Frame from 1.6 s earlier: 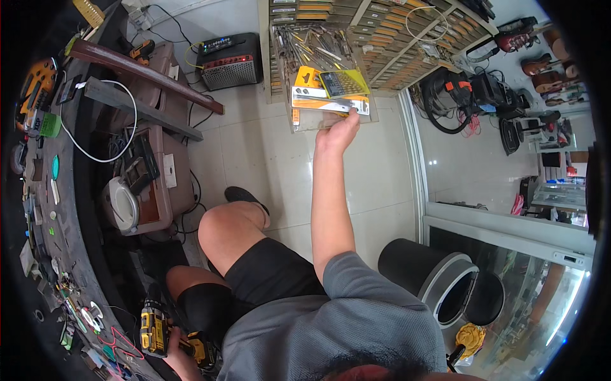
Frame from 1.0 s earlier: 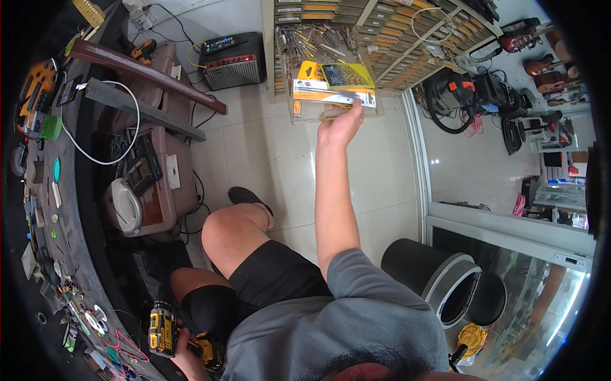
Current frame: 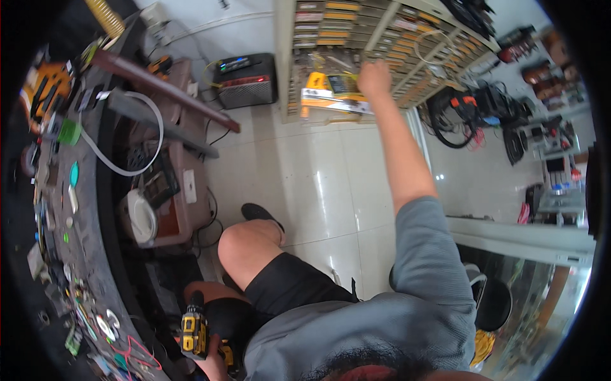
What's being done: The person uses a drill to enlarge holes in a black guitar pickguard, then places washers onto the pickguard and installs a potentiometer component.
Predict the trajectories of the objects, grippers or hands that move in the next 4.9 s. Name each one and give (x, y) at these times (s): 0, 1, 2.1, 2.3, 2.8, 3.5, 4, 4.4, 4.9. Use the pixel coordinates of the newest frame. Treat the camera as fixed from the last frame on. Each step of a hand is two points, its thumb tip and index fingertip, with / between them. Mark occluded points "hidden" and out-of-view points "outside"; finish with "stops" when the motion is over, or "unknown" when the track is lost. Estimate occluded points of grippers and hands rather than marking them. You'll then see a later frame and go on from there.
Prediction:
yellow and black cordless drill: (194, 332) outside outside outside outside outside outside outside outside
black guitar pickguard: hidden outside outside outside outside outside outside outside (244, 376)
gold countersink bit: hidden (258, 101) outside outside (191, 362) outside outside outside (235, 359)
left hand: (213, 337)/(198, 327) outside outside outside outside outside outside outside outside
right hand: (367, 70)/(367, 69) (256, 96)/(249, 103) outside outside outside outside outside outside/(190, 376) (240, 347)/(226, 338)

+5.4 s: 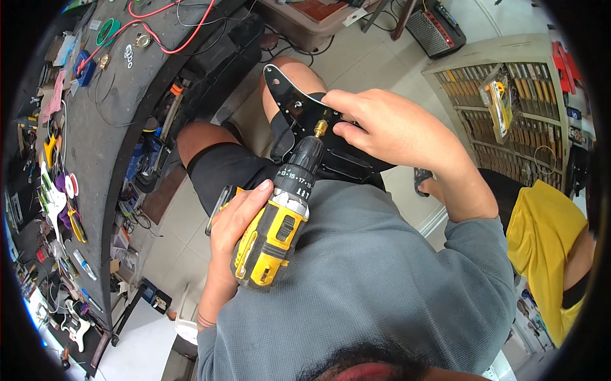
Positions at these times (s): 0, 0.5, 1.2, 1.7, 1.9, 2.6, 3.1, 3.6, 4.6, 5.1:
yellow and black cordless drill: (278, 221) (277, 228) (250, 220) (255, 217) (255, 218) (258, 229) (227, 226) (228, 221) (203, 234) (187, 228)
black guitar pickguard: (339, 150) (331, 154) (316, 150) (317, 149) (317, 150) (313, 155) (300, 149) (297, 159) (324, 143) (323, 179)
gold countersink bit: (321, 127) (314, 130) (286, 117) (292, 119) (292, 120) (290, 125) (260, 114) (267, 110) (227, 111) (210, 119)
left hand: (286, 227)/(268, 184) (283, 230)/(263, 191) (258, 220)/(226, 187) (259, 221)/(234, 186) (260, 222)/(236, 187) (263, 231)/(231, 196) (240, 227)/(195, 197) (240, 224)/(194, 190) (228, 237)/(164, 209) (213, 233)/(163, 206)
right hand: (340, 128)/(331, 109) (334, 132)/(320, 111) (326, 127)/(309, 97) (328, 134)/(304, 99) (330, 136)/(304, 103) (333, 136)/(302, 101) (311, 120)/(289, 89) (311, 132)/(265, 82) (311, 90)/(287, 65) (357, 117)/(318, 111)

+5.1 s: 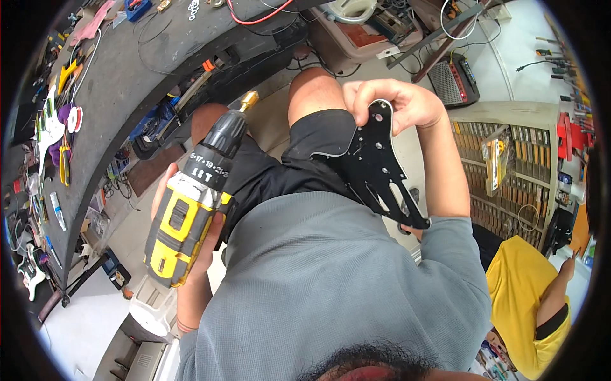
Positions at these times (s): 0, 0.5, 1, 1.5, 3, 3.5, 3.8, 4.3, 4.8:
yellow and black cordless drill: (191, 200) (173, 188) (253, 191) (271, 195) (270, 189) (275, 192) (270, 208) (265, 191) (269, 179)
black guitar pickguard: (372, 171) (328, 104) (320, 118) (299, 112) (300, 107) (302, 109) (320, 117) stops
gold countersink bit: (249, 100) (247, 72) (331, 100) (331, 95) (323, 103) (324, 106) (317, 105) (311, 109) (316, 104)
left hand: (218, 212)/(171, 171) (211, 206)/(157, 154) (263, 204)/(230, 148) (273, 199)/(251, 149) (277, 199)/(256, 152) (278, 196)/(265, 154) (270, 203)/(247, 164) (271, 200)/(247, 157) (278, 191)/(258, 146)
right hand: (391, 135)/(357, 122) (363, 44)/(364, 41) (339, 102)/(344, 70) (335, 107)/(336, 75) (338, 107)/(341, 84) (341, 110)/(341, 82) (340, 101)/(343, 81) (336, 96)/(332, 88) (336, 102)/(330, 92)

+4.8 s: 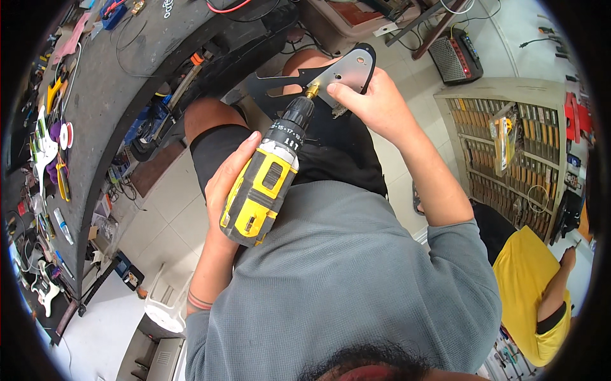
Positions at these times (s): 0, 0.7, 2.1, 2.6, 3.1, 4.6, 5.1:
yellow and black cordless drill: (266, 173) (264, 186) (258, 203) (232, 188) (191, 187) (237, 205) (350, 161)
black guitar pickguard: (320, 107) (319, 108) (315, 109) (305, 107) (314, 99) (87, 90) (87, 90)
gold countersink bit: (312, 90) (308, 90) (301, 84) (266, 82) (218, 88) (220, 81) (443, 80)
left hand: (277, 185)/(252, 139) (265, 188)/(248, 146) (260, 199)/(222, 160) (241, 191)/(199, 156) (215, 193)/(171, 166) (219, 183)/(219, 161) (340, 147)/(365, 132)
right hand: (334, 86)/(326, 75) (334, 84)/(330, 72) (340, 78)/(325, 59) (334, 58)/(324, 59) (357, 47)/(348, 53) (203, 89)/(190, 139) (444, 74)/(421, 80)

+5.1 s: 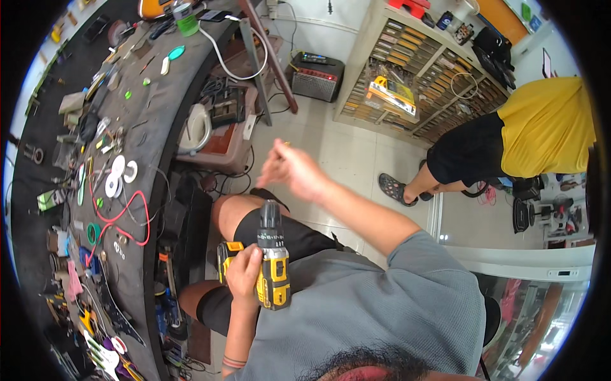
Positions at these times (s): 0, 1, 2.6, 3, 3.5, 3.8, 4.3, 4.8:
yellow and black cordless drill: (272, 264) outside outside stops
black guitar pickguard: (116, 314) (116, 314) (115, 304) (101, 325) (142, 335) (159, 336) (156, 342) (148, 347)
left hand: (262, 260)/(256, 247) outside outside (229, 341)/(215, 340) (162, 368)/(156, 355) (158, 350)/(154, 340) (148, 366)/(146, 357) (146, 373)/(138, 364)
right hand: (281, 141)/(274, 163) (238, 274)/(233, 273) (106, 278)/(119, 280) (91, 292)/(105, 290) (125, 296)/(141, 291) (132, 302)/(141, 297) (145, 242)/(132, 250) (218, 235)/(200, 227)

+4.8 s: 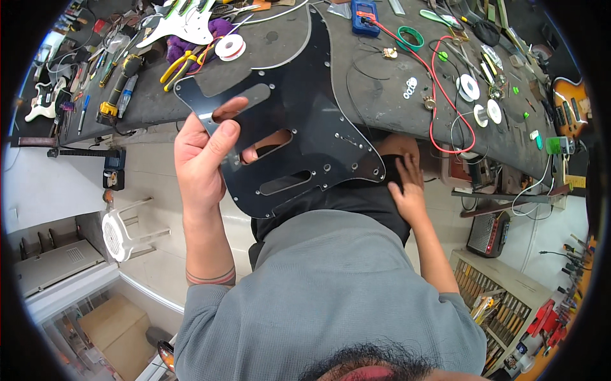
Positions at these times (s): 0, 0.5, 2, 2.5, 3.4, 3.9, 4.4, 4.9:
black guitar pickguard: (286, 129) (300, 153) (337, 171) (334, 158) (281, 111) (266, 77) (269, 67) (271, 63)
left hand: (229, 123)/(238, 101) (261, 142)/(266, 117) (261, 150)/(273, 129) (255, 144)/(266, 123) (212, 121)/(219, 96) (228, 126)/(212, 93) (236, 123)/(216, 92) (242, 117)/(222, 85)
right hand: (391, 184)/(396, 161) (400, 190)/(409, 174) (382, 99)/(375, 98) (399, 87)/(378, 69) (435, 133)/(429, 111) (423, 174)/(412, 162) (417, 200)/(411, 197) (416, 201)/(404, 198)

